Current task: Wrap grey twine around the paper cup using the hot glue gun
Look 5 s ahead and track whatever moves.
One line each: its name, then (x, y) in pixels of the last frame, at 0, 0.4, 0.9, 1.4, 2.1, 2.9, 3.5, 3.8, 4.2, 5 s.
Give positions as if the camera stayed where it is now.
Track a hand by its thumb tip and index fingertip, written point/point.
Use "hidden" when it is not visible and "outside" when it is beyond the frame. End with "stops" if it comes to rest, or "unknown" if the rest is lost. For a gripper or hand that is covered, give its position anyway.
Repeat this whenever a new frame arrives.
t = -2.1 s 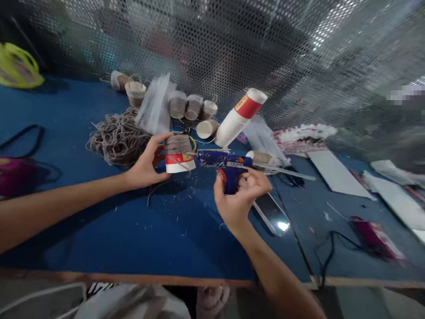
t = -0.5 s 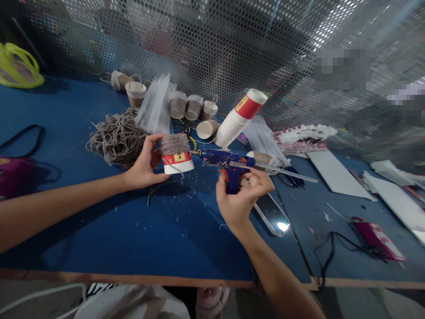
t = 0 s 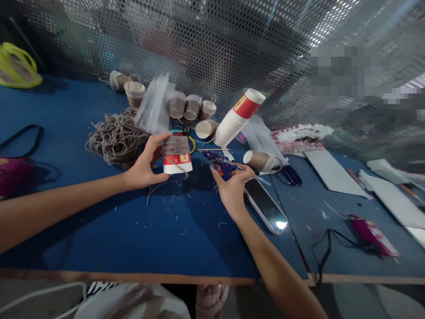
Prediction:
red and white paper cup partly wrapped in grey twine: (177, 154) (178, 159) (178, 163) (179, 163) (179, 165) (180, 163) (181, 164) (182, 166) stops
left hand: (173, 174)/(171, 135) (171, 176)/(176, 141) (170, 177)/(181, 144) (170, 178)/(182, 145) (173, 177)/(185, 146) (172, 178)/(181, 145) (173, 180)/(179, 147) (173, 182)/(180, 148) stops
right hand: (212, 167)/(236, 165) (216, 178)/(238, 169) (191, 205)/(199, 193) (197, 194)/(213, 183) (193, 192)/(207, 182) (204, 185)/(221, 175) (215, 179)/(225, 170) (207, 189)/(221, 174) (202, 188)/(218, 175) (212, 186)/(227, 175)

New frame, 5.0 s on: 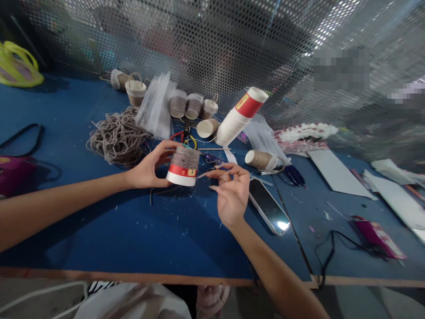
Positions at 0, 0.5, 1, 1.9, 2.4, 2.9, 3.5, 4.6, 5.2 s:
left hand: (174, 182)/(182, 149) (174, 182)/(183, 150) (174, 184)/(182, 150) (172, 184)/(180, 149) (171, 177)/(185, 148) (174, 181)/(181, 148) (175, 190)/(185, 149) (171, 184)/(186, 149) (172, 184)/(183, 148)
right hand: (213, 186)/(229, 175) (204, 189)/(220, 179) (215, 185)/(226, 173) (217, 185)/(227, 175) (197, 198)/(205, 190) (204, 187)/(215, 181) (186, 196)/(214, 159) (193, 209)/(200, 198) (191, 200)/(215, 173)

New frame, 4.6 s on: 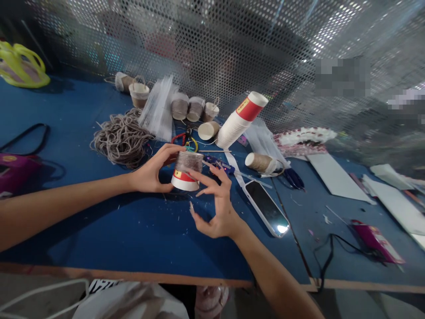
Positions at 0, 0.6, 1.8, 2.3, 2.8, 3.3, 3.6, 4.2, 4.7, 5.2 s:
red and white paper cup partly wrapped in grey twine: (187, 171) (186, 170) (183, 162) (180, 155) stops
blue hot glue gun: (222, 168) (222, 168) (221, 168) (229, 163) (221, 164) (220, 164) (220, 164) (220, 165) (221, 164) (224, 164)
left hand: (173, 184)/(188, 151) (174, 185)/(185, 150) (175, 179)/(180, 146) (176, 175)/(173, 142) (176, 175)/(176, 142) (175, 174)/(176, 141) (174, 174)/(177, 137) (176, 175)/(176, 141) stops
right hand: (194, 210)/(201, 199) (192, 201)/(216, 175) (211, 172)/(221, 180) (214, 169)/(225, 171) (212, 177)/(220, 175) (212, 177)/(220, 175) (214, 176)/(220, 175) stops

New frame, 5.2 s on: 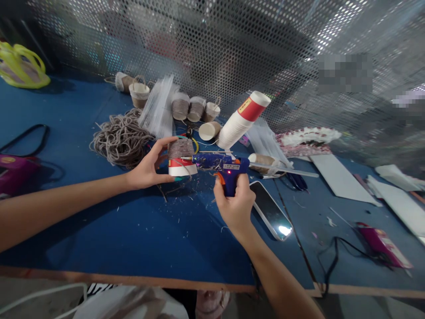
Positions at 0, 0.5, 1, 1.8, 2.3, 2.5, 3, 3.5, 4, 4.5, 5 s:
left hand: (176, 179)/(176, 140) (174, 178)/(176, 141) (174, 179)/(177, 141) (174, 177)/(171, 142) (174, 177)/(170, 140) (174, 177)/(169, 140) (173, 177)/(167, 139) (173, 176)/(167, 137) (173, 176)/(173, 138) stops

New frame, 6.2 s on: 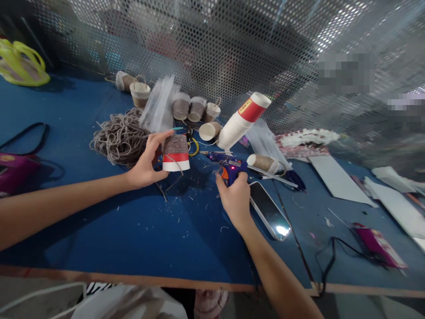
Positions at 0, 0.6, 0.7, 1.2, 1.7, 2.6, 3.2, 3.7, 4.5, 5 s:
blue hot glue gun: (228, 166) (223, 174) stops
right hand: (217, 171)/(229, 175) (193, 203)/(192, 193) (190, 204)/(189, 195) (199, 191)/(199, 186) (215, 189)/(208, 184) (226, 174)/(221, 180) (219, 177)/(209, 182) (217, 176)/(209, 183) (221, 187)/(227, 179) (190, 211)/(191, 199)

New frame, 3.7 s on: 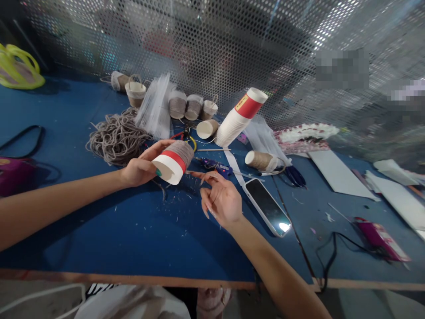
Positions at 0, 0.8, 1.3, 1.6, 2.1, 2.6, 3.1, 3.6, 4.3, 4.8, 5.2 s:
red and white paper cup partly wrapped in grey twine: (175, 161) (164, 157) (173, 165) (172, 162) (174, 161) (186, 177) (182, 167) (180, 164) (177, 163) (174, 156) (175, 157)
blue hot glue gun: (220, 170) (220, 170) (220, 170) (220, 170) (220, 170) (220, 170) (220, 170) (220, 170) (221, 170) (224, 161) (220, 164)
left hand: (156, 171)/(175, 143) (153, 151)/(174, 145) (168, 172)/(176, 145) (166, 169)/(176, 141) (167, 179)/(175, 141) (178, 200)/(182, 147) (180, 188)/(181, 144) (181, 184)/(177, 146) (180, 181)/(172, 143) (179, 175)/(171, 138) (179, 175)/(172, 139)
right hand: (214, 173)/(207, 181) (219, 184)/(225, 176) (187, 209)/(188, 197) (188, 205)/(189, 195) (203, 189)/(218, 169) (183, 197)/(211, 163) (184, 197)/(189, 167) (212, 187)/(221, 176) (215, 173)/(233, 169) (214, 173)/(244, 168) (211, 176)/(237, 171)

